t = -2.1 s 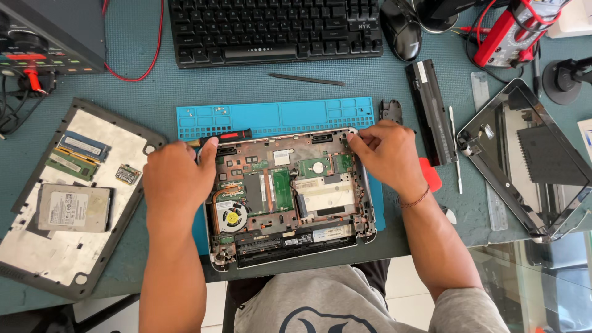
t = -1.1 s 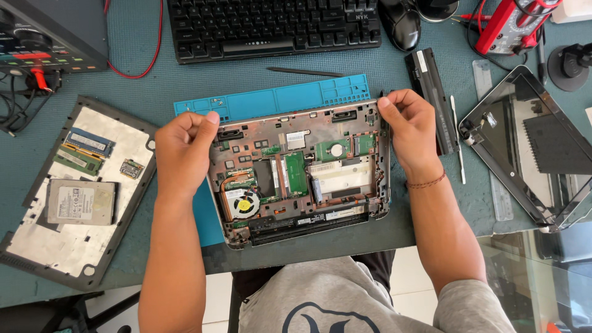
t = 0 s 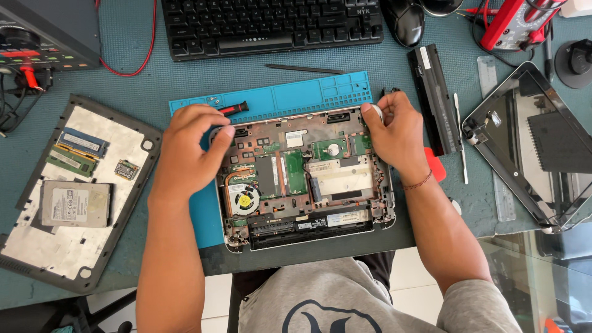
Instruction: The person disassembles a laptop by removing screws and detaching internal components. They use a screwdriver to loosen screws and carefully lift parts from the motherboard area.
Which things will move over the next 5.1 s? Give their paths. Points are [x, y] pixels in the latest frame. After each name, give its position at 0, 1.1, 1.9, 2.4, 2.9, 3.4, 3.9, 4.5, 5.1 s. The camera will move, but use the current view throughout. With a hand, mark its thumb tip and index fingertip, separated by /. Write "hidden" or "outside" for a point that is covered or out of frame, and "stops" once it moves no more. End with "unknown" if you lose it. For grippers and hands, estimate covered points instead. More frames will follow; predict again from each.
open laptop base with exposed motherboard: [303, 178] [290, 188] stops
small black drive connector with cable: [315, 188] [315, 188] [301, 193] [303, 194] [304, 194] [304, 193] [304, 194] [305, 195] hidden
left hand: [228, 128]/[228, 125] [274, 143]/[278, 126] [277, 152]/[279, 136] [278, 153]/[279, 135] [287, 165]/[285, 134] [288, 160]/[286, 132] stops
right hand: [368, 110]/[380, 111] [301, 160]/[292, 164] [304, 157]/[294, 162] [304, 161]/[298, 157] [298, 160]/[305, 158] [298, 161]/[308, 162] [296, 162]/[304, 162] [297, 166]/[301, 158] [294, 169]/[303, 165]

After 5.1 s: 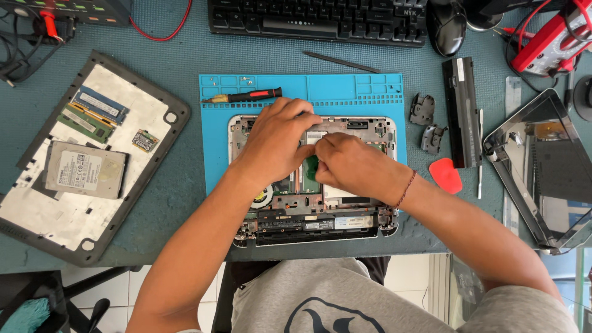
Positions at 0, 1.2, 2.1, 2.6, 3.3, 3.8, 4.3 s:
small black drive connector with cable: hidden [346, 139] [348, 142] [355, 147] [348, 158] [342, 168] [340, 168]
left hand: [314, 151]/[316, 125] [337, 144]/[346, 144] [332, 134]/[343, 139] [339, 143]/[347, 144] [352, 154]/[356, 154] [343, 157]/[346, 147] [338, 156]/[343, 145]
right hand: [321, 161]/[329, 158] [349, 157]/[348, 136] [339, 150]/[341, 138] [343, 152]/[353, 143] [349, 150]/[366, 145] [352, 142]/[361, 139] [350, 138]/[352, 136]

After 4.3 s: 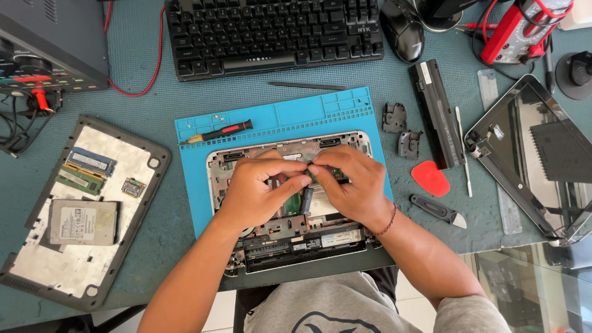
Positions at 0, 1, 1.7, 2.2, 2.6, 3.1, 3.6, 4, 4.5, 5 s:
small black drive connector with cable: [307, 192] [305, 167] [301, 162] [232, 171] [104, 267] [67, 256] [57, 237] [59, 240] [59, 233] [59, 233]
left hand: [305, 181]/[308, 169] [298, 168]/[301, 163] [293, 165]/[299, 155] [227, 172]/[221, 160] [108, 273]/[97, 269] [50, 267]/[42, 265] [18, 284]/[22, 279] [39, 273]/[39, 265] [62, 266]/[50, 263] [200, 172]/[202, 163]
right hand: [312, 163]/[313, 161] [308, 165]/[310, 161] [306, 162]/[312, 159] [233, 195]/[235, 176] [118, 275]/[110, 264] [72, 264]/[48, 261] [57, 241]/[54, 235] [57, 243]/[57, 235] [222, 193]/[213, 183] [366, 143]/[370, 136]

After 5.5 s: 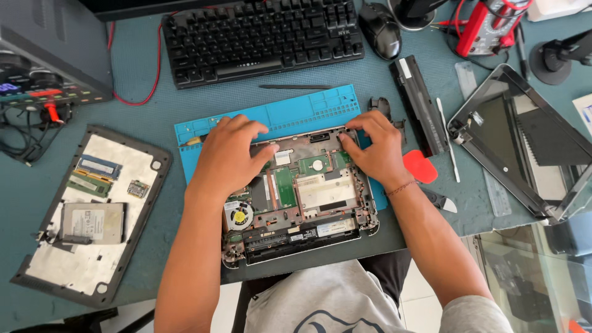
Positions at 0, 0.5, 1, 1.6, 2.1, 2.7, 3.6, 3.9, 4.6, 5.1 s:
open laptop base with exposed motherboard: [294, 196] [293, 197] [296, 170] [291, 154] [289, 152] [290, 160] [292, 183] [284, 188] [278, 191] [278, 191]
red and black precision screwdriver: [199, 140] [199, 140] hidden hidden hidden hidden [211, 134] [213, 137] [283, 161] [302, 187]
left hand: [271, 149]/[264, 134] [235, 145]/[202, 163] [222, 137]/[206, 142] [200, 115]/[203, 121] [196, 114]/[202, 120] [204, 119]/[205, 121] [188, 142]/[201, 130] [191, 142]/[201, 134] [261, 168]/[267, 163] [283, 202]/[288, 198]
right hand: [341, 133]/[346, 127] [349, 135]/[359, 124] [362, 110]/[373, 93] [362, 101]/[366, 80] [362, 99]/[367, 80] [357, 103]/[359, 88] [346, 131]/[343, 108] [338, 133]/[338, 113] [333, 127]/[329, 116] [297, 191]/[291, 184]

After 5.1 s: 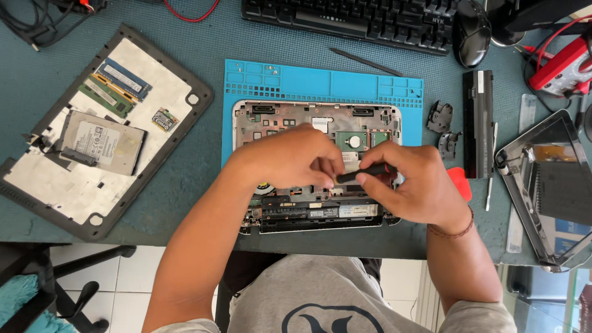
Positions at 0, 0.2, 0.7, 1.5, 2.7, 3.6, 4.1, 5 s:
red and black precision screwdriver: [361, 173] [363, 180] [359, 191] [344, 195] [325, 198] [327, 204] hidden hidden
left hand: [335, 182]/[339, 179] [335, 195]/[342, 184] [335, 199]/[342, 192] [331, 199]/[337, 196] [328, 202]/[324, 204] [322, 199]/[325, 203] [323, 198]/[315, 206] [318, 199]/[315, 204]
right hand: [362, 176]/[360, 167] [360, 177]/[366, 175] [354, 190]/[357, 189] [339, 191]/[347, 192] [343, 211]/[338, 203] [340, 208]/[343, 199] [348, 207]/[338, 205] [344, 204]/[347, 206]

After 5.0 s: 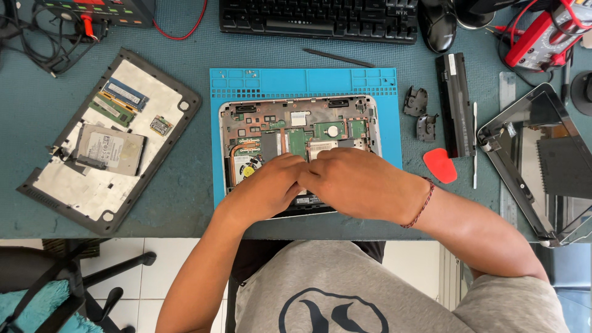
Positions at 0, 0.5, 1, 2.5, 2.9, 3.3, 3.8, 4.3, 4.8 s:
left hand: [301, 184]/[297, 189] [303, 186]/[302, 190] [303, 189]/[301, 187] [303, 189]/[303, 186] [303, 190]/[305, 185] [301, 191]/[302, 183] [301, 191]/[301, 170] [299, 187]/[303, 174] [302, 189]/[303, 175]
right hand: [318, 183]/[322, 186] [324, 186]/[317, 193] [328, 179]/[332, 186] [322, 177]/[336, 186] [324, 178]/[335, 185] [326, 178]/[322, 183] [332, 180]/[323, 181] [317, 187]/[314, 188] [315, 196]/[305, 189]

